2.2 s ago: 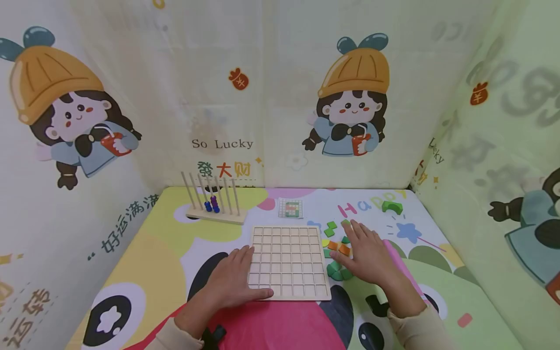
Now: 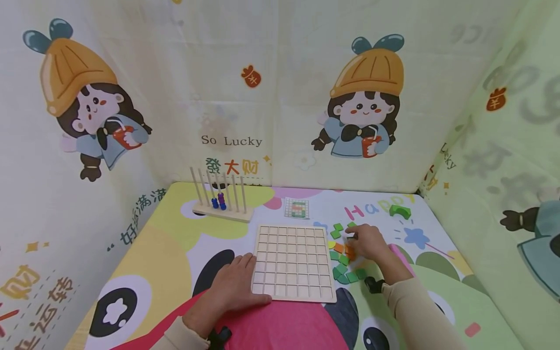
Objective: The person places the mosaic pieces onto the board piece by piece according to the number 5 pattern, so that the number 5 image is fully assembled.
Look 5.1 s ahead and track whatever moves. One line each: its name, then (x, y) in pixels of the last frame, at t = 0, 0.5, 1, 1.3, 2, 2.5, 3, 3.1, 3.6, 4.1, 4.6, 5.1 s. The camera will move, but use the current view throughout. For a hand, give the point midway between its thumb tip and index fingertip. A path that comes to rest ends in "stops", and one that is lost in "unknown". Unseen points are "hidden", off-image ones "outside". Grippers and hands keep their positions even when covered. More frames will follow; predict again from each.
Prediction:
dark green cut-corner tile: (352, 236) (324, 229) (309, 227) (302, 230) (286, 234) (281, 237) stops
right hand: (348, 239) (322, 233) (306, 232) (301, 232) (287, 235) (282, 239) (281, 239) (281, 239) (280, 238) (307, 240) (336, 234) (359, 232)

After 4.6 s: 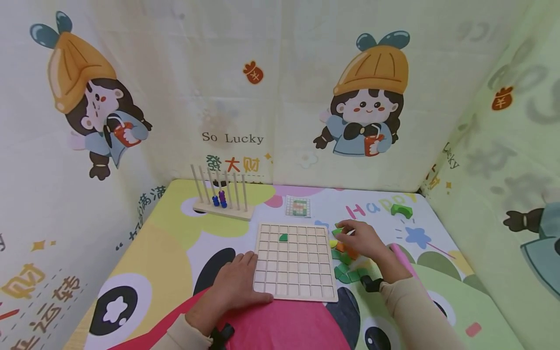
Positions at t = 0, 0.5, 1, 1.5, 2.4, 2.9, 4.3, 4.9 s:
orange square tile: (366, 232) (366, 231) (367, 231) (366, 231) (347, 229) (317, 230) (281, 246) (282, 246)
right hand: (337, 234) (360, 231) (367, 234) (369, 236) (349, 233) (319, 233) (282, 248) (281, 249)

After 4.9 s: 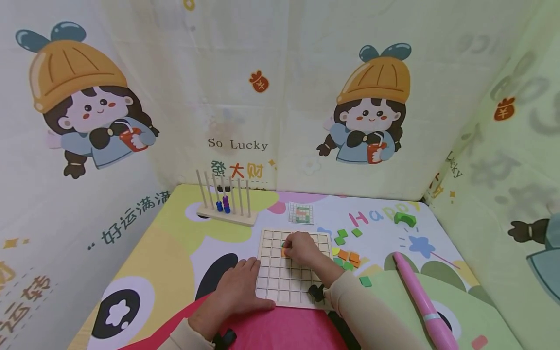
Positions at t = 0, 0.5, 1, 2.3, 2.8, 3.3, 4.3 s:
orange square tile: (354, 257) (354, 257) hidden (354, 256) (352, 256) (338, 252) (297, 255)
right hand: (284, 254) (291, 251) (325, 252) (354, 260) (353, 260) (339, 255) (296, 259)

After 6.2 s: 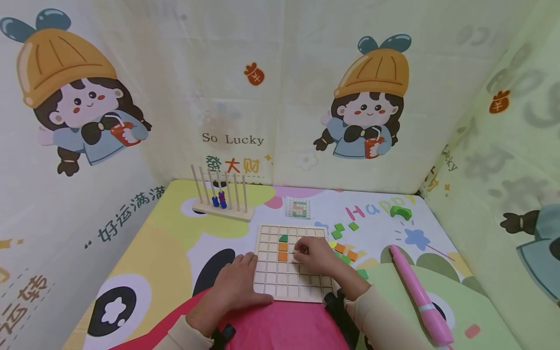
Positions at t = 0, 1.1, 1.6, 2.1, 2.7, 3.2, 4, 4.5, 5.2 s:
orange square tile: (339, 248) (339, 248) (339, 248) (335, 244) (313, 247) (296, 254) (292, 258) stops
right hand: (294, 256) (341, 251) (341, 250) (336, 248) (313, 250) (296, 256) (292, 259) (292, 260) (310, 255)

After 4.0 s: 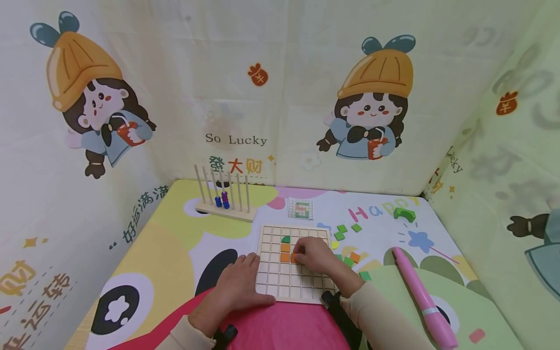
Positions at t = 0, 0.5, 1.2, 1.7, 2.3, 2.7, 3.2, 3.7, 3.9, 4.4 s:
orange square tile: (355, 258) (355, 258) (355, 258) (355, 257) (356, 256) (354, 256) (355, 255) (346, 250) (334, 251) (312, 255)
right hand: (294, 259) (294, 260) (312, 256) (344, 252) (357, 259) (357, 260) (357, 260) (347, 254) (336, 254) (313, 258)

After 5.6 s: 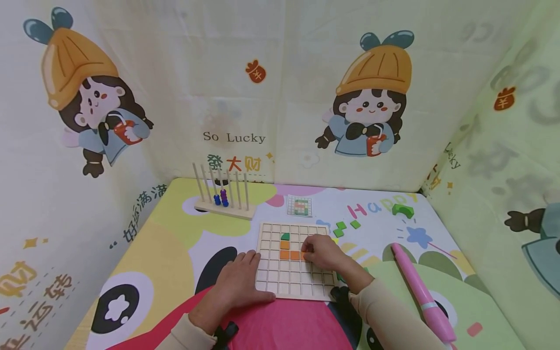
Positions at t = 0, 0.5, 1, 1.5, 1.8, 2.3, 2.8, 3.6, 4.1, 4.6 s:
light green square tile: (339, 232) (339, 232) (339, 232) (337, 232) (337, 231) (336, 231) (330, 228) (299, 235) (293, 237) (293, 237)
right hand: (303, 258) (310, 253) (340, 237) (340, 237) (342, 237) (341, 235) (332, 230) (301, 236) (296, 237) (294, 238)

